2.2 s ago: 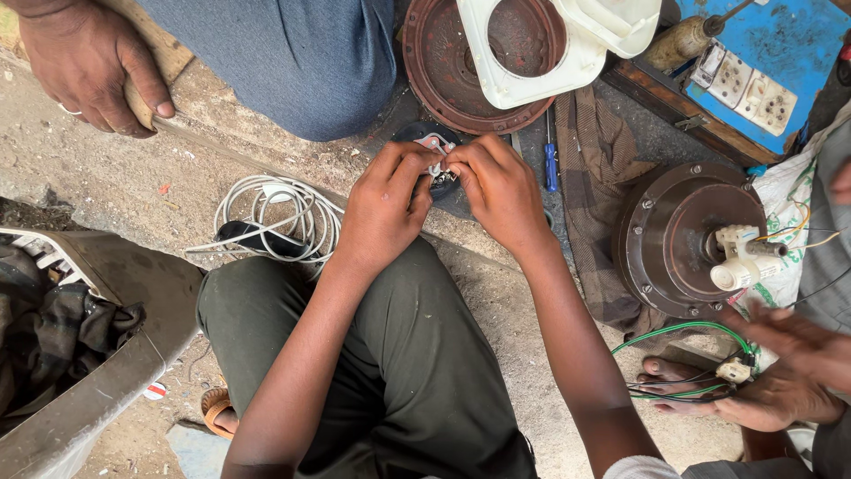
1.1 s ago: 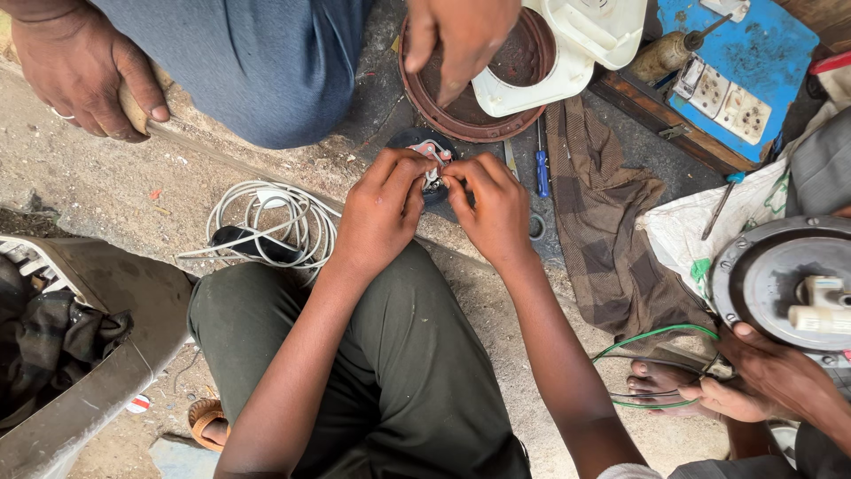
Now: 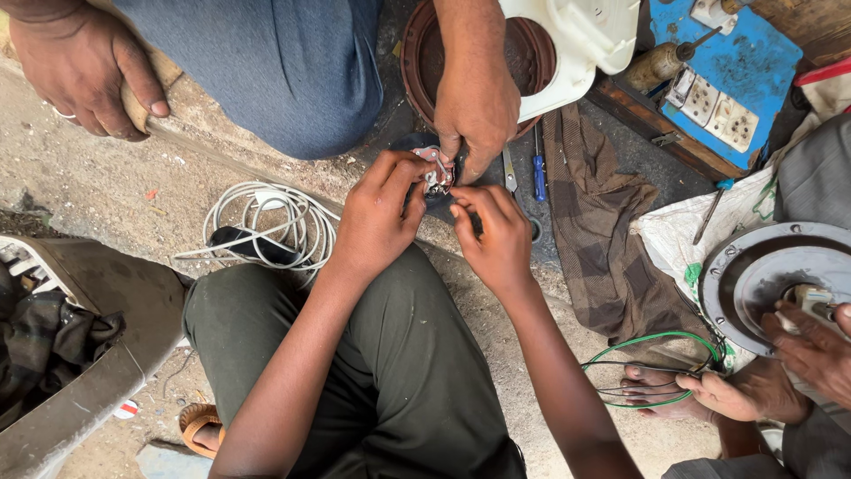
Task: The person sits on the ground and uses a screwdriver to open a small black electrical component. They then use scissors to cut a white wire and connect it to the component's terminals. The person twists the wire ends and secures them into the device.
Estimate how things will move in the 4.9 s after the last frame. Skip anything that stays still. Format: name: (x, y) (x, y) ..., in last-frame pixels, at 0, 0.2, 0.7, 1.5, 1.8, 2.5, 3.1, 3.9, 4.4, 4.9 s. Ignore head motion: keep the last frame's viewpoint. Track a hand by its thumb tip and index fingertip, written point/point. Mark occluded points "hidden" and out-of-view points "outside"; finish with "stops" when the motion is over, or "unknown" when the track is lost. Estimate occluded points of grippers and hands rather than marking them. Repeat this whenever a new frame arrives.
left hand: (421, 189)/(428, 166) (416, 184)/(423, 168) (414, 188)/(424, 170) (412, 187)/(424, 170) (411, 184)/(422, 169) (413, 182)/(424, 166) (411, 183)/(420, 168) (409, 183)/(419, 169) (405, 181)/(414, 166) (402, 175)/(406, 165)
right hand: (458, 208)/(457, 190) (469, 223)/(471, 212) (412, 298)/(414, 287) (410, 292)/(409, 286) (410, 290)/(410, 287) (452, 221)/(461, 191) (444, 184)/(443, 166) (452, 196)/(454, 185) (449, 194)/(446, 168) (433, 184)/(437, 172)

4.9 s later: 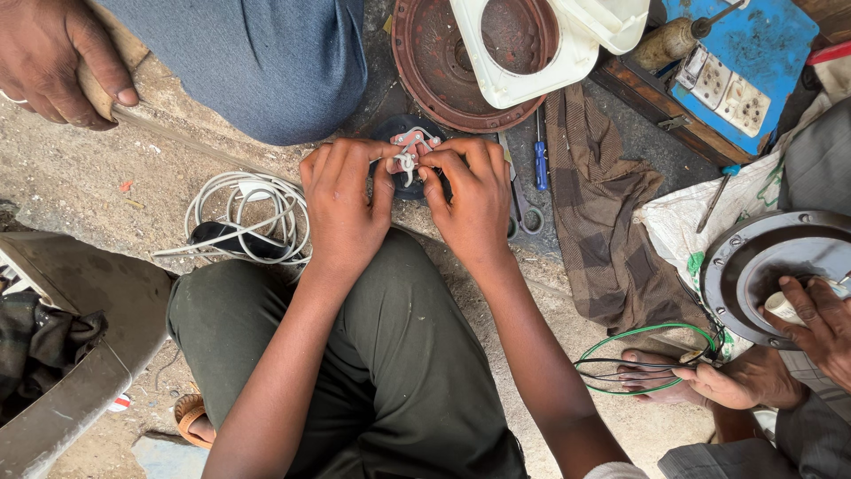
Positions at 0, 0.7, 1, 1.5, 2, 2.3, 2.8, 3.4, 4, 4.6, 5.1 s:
round black component with pink terminal plate: (412, 153) (422, 153) (422, 153) (422, 153) (422, 153) (422, 153) (422, 153) (422, 153) (422, 153) (422, 153) (421, 185)
coiled white cable: (250, 220) (263, 217) (274, 206) (275, 201) (271, 204) (267, 205) (268, 205) (261, 207) (265, 208) (265, 212) (253, 246)
left hand: (387, 164)/(391, 154) (372, 183)/(382, 162) (422, 212)/(427, 184) (418, 211)/(419, 197) (417, 212)/(417, 200) (416, 210)/(418, 202) (413, 211)/(414, 203) (416, 211)/(416, 203) (417, 213)/(416, 208) (418, 209)/(418, 197) (395, 208)/(399, 195)
right hand: (421, 173)/(425, 160) (427, 188)/(431, 177) (428, 205)/(434, 198) (451, 202)/(453, 211) (429, 202)/(438, 195) (438, 201)/(446, 224) (434, 207)/(444, 203) (437, 191)/(457, 215) (437, 208)/(443, 201) (447, 193)/(467, 215) (441, 182)/(412, 160)

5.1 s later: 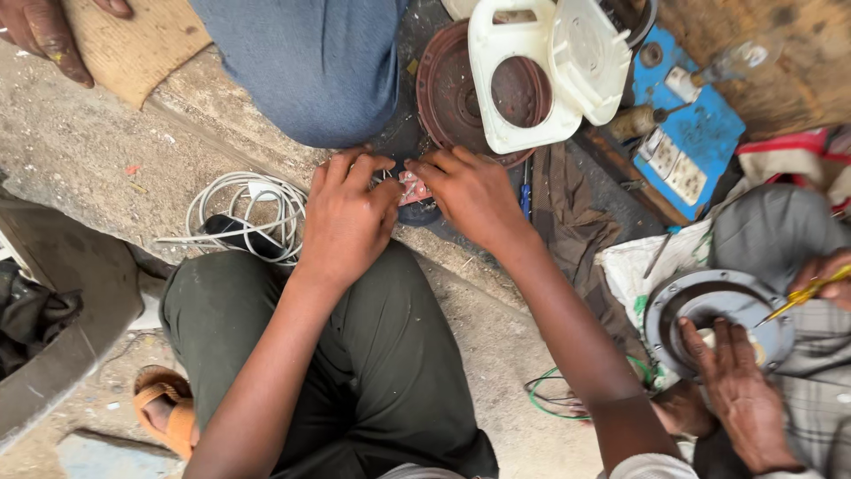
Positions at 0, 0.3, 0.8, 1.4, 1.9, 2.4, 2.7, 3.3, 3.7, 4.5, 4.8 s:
coiled white cable: (247, 217) (223, 227) (234, 222) (233, 223) (242, 223) (243, 224) (244, 224) (241, 222) (241, 222) (247, 222) (248, 221)
left hand: (390, 203)/(395, 191) (389, 205)/(398, 188) (386, 211)/(387, 197) (379, 210)/(377, 201) (387, 206)/(375, 197) (383, 208)/(377, 195) (383, 207)/(376, 196) (387, 210)/(379, 197) (390, 208)/(382, 196) (393, 213)/(390, 204) (388, 210)/(392, 200)
right hand: (432, 188)/(409, 163) (432, 201)/(437, 185) (428, 193)/(440, 193) (423, 189)/(436, 191) (423, 187)/(436, 189) (421, 183)/(436, 187) stops

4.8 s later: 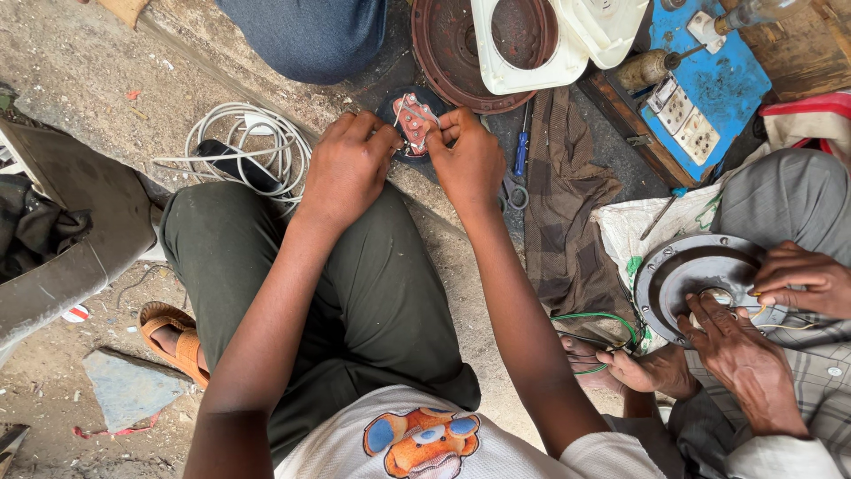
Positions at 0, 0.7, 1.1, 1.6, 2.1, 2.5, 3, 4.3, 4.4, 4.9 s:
grey-handled scissors: (509, 184) (509, 184) (509, 184) (509, 184) (509, 184) (509, 184) (509, 184) (509, 184) (509, 184) (509, 159)
left hand: (388, 152)/(393, 141) (384, 151)/(396, 141) (379, 152)/(397, 138) (393, 150)/(394, 133) (395, 152)/(399, 136) (400, 154)/(405, 132) (397, 151)/(408, 132) (396, 141)/(406, 128) stops
right hand: (426, 127)/(441, 130) (445, 138)/(452, 127) (416, 162)/(418, 148) (422, 163)/(432, 146) (417, 169)/(429, 156) (419, 168)/(430, 156) (420, 160)/(432, 149) (420, 152)/(429, 142) (419, 150)/(427, 144) (478, 160)/(496, 148)

